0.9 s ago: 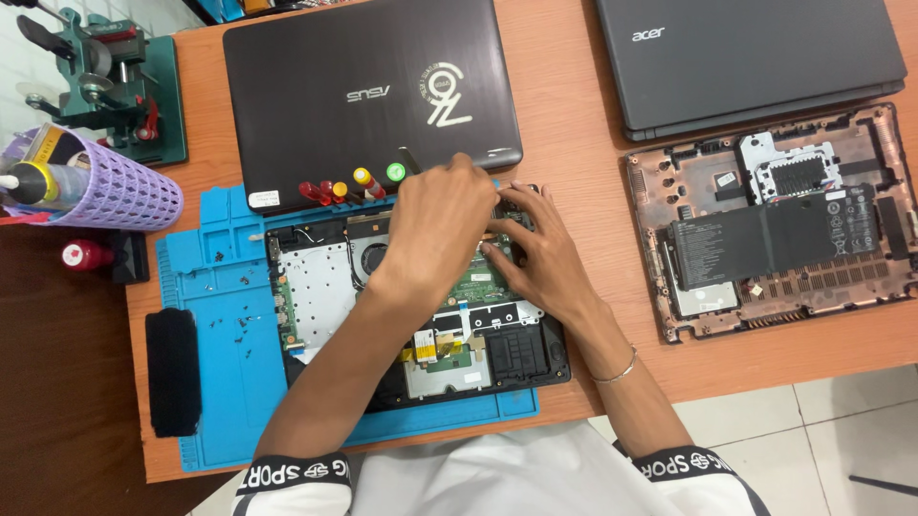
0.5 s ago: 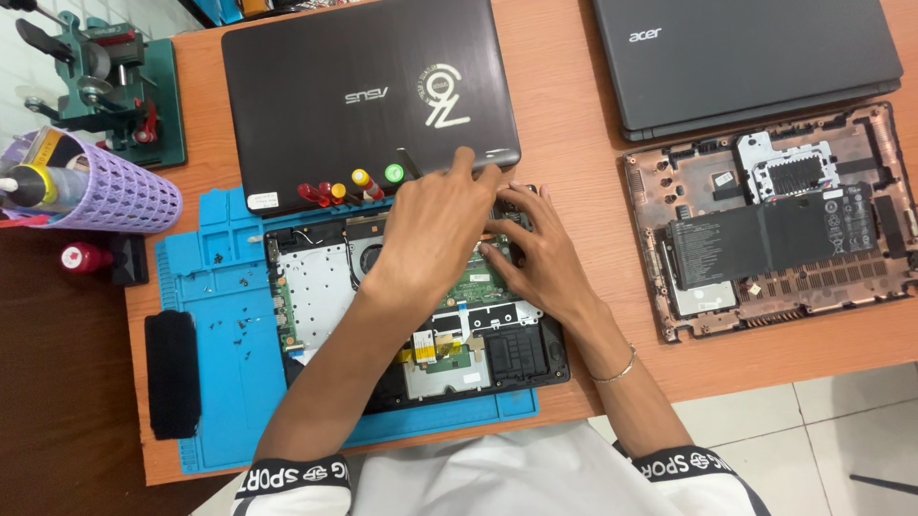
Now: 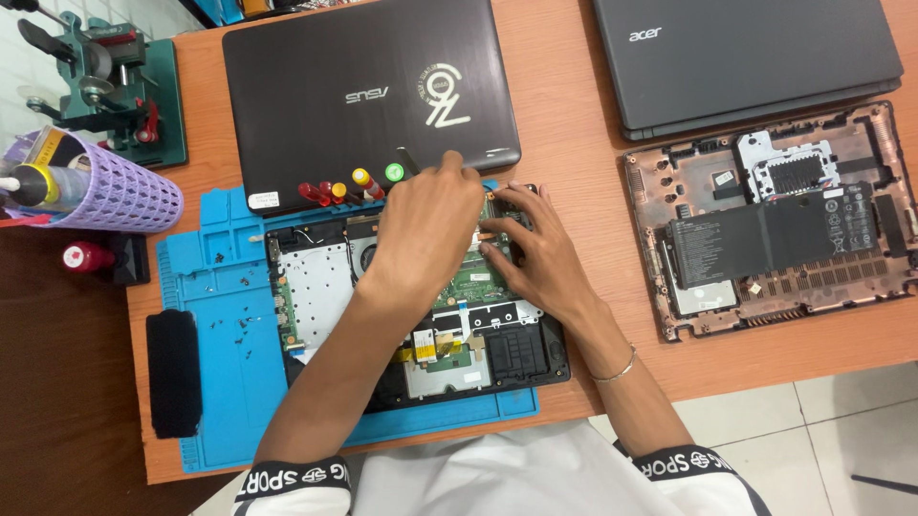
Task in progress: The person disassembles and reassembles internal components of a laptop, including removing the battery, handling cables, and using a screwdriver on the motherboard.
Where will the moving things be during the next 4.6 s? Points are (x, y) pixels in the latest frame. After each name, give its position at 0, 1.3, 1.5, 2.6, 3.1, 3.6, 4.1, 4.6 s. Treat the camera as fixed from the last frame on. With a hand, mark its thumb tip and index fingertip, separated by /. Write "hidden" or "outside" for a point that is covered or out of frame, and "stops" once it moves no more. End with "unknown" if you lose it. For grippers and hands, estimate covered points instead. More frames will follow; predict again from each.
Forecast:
yellow-green screwdriver with black cap: hidden (219, 373) (175, 411) (163, 415) (153, 415) (212, 344) (349, 271) (444, 197)
left hand: (450, 211)/(455, 191) (200, 393)/(190, 388) (154, 428)/(148, 432) (138, 432)/(141, 433) (129, 433)/(129, 436) (211, 360)/(193, 350) (347, 283)/(326, 268) (458, 208)/(441, 192)
right hand: (483, 249)/(482, 226) (312, 363)/(293, 331) (267, 392)/(241, 364) (227, 407)/(201, 383) (243, 395)/(214, 365) (323, 346)/(302, 299) (427, 304)/(427, 253) (484, 252)/(490, 201)

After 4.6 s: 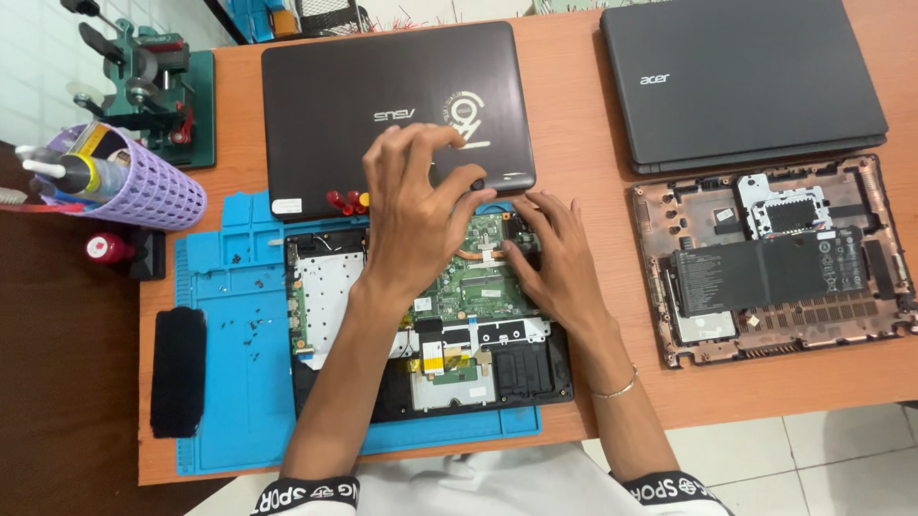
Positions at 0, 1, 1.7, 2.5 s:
left hand: (492, 194)/(478, 179) (494, 175)/(482, 162) (396, 211)/(394, 193) (349, 271)/(361, 258)
right hand: (506, 245)/(516, 196) (517, 241)/(525, 199) (507, 259)/(508, 243) (505, 263)/(503, 244)

